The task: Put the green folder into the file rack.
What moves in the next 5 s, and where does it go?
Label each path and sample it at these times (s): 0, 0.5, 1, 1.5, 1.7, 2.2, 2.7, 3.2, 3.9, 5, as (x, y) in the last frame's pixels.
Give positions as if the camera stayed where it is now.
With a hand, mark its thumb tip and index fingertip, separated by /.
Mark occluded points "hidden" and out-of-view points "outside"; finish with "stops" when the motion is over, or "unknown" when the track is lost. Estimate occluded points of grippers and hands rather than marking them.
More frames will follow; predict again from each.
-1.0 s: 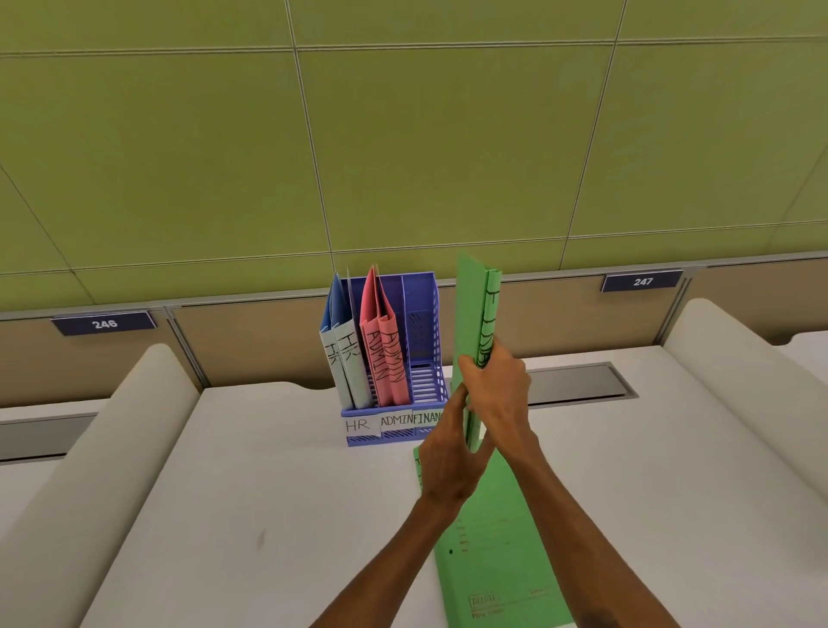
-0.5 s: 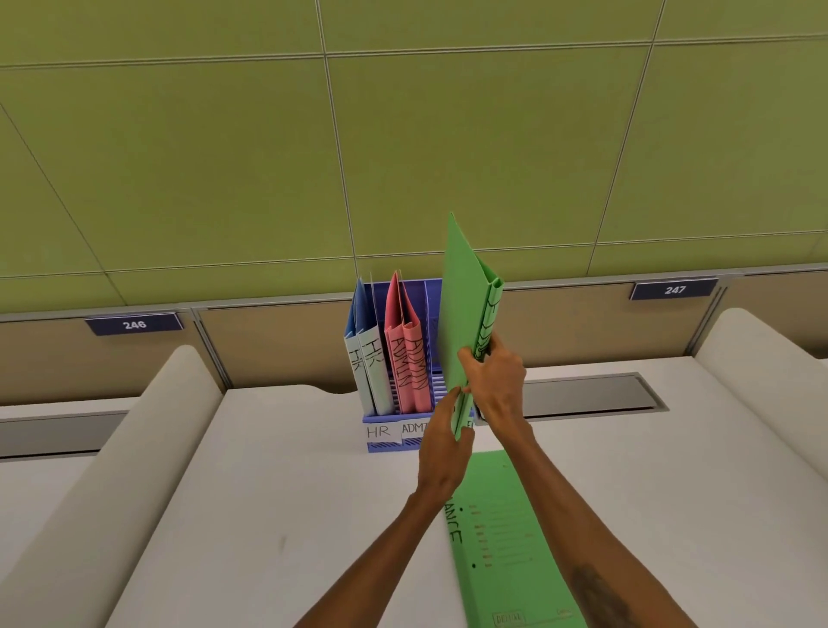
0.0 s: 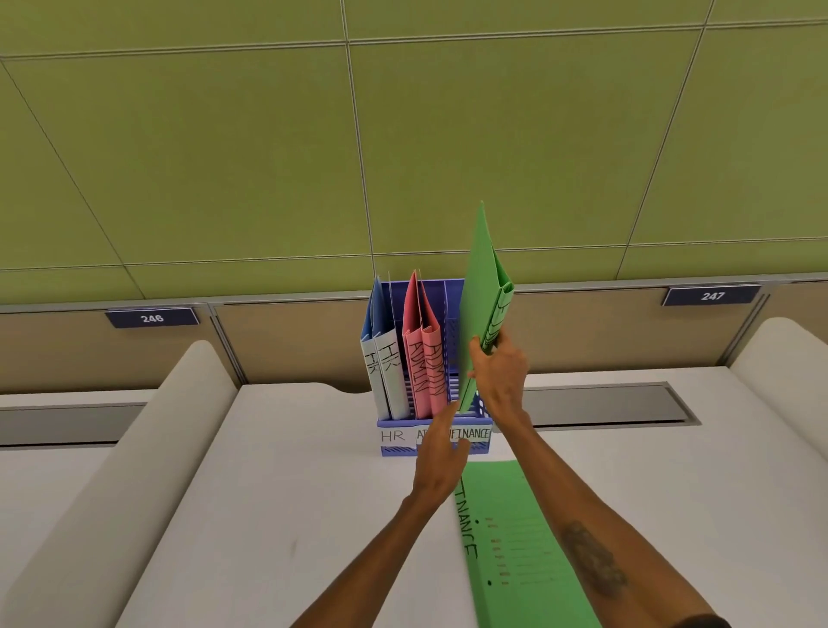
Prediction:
green FINANCE folder: (484, 308) (471, 332) (458, 342) (457, 356) stops
green FINANCE folder: (520, 550) (520, 550) (520, 550) (520, 550) (520, 550) (523, 556) (528, 556) (537, 492) (516, 400) (522, 347)
left hand: (464, 440)/(455, 401) (457, 418)/(446, 399) (437, 419)/(430, 403) (448, 462)/(430, 435) (460, 499)/(439, 468) (479, 562)/(469, 558) (499, 565)/(480, 544) (523, 526)/(497, 477) (505, 473)/(486, 438) (562, 454)/(523, 401)
right hand: (473, 339)/(478, 333) (459, 362)/(467, 353) (450, 378)/(458, 365) (472, 422)/(486, 395) (503, 463)/(520, 435) (589, 558)/(591, 537) (590, 558)/(593, 557) (606, 512)/(616, 497) (539, 417)/(575, 392) (517, 380)/(534, 358)

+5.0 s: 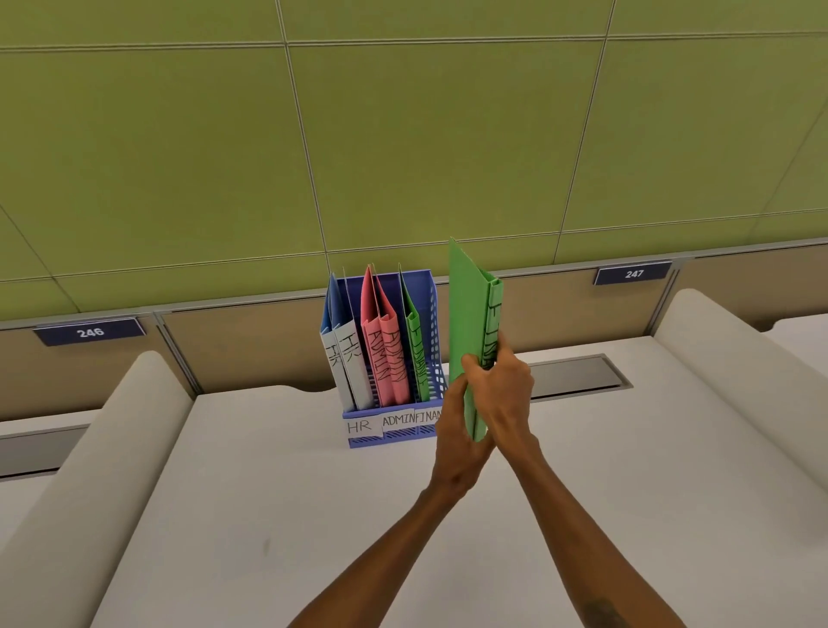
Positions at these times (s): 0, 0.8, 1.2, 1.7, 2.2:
green FINANCE folder: (475, 330) (441, 288) (441, 312) (435, 327) (435, 328)
left hand: (511, 412)/(475, 372) (416, 387)/(414, 367) (401, 387)/(401, 379) (389, 396)/(386, 388) (384, 394)/(379, 380)
right hand: (469, 354)/(482, 333) (431, 305)/(438, 289) (428, 328)/(437, 315) (424, 352)/(434, 344) (429, 353)/(437, 343)

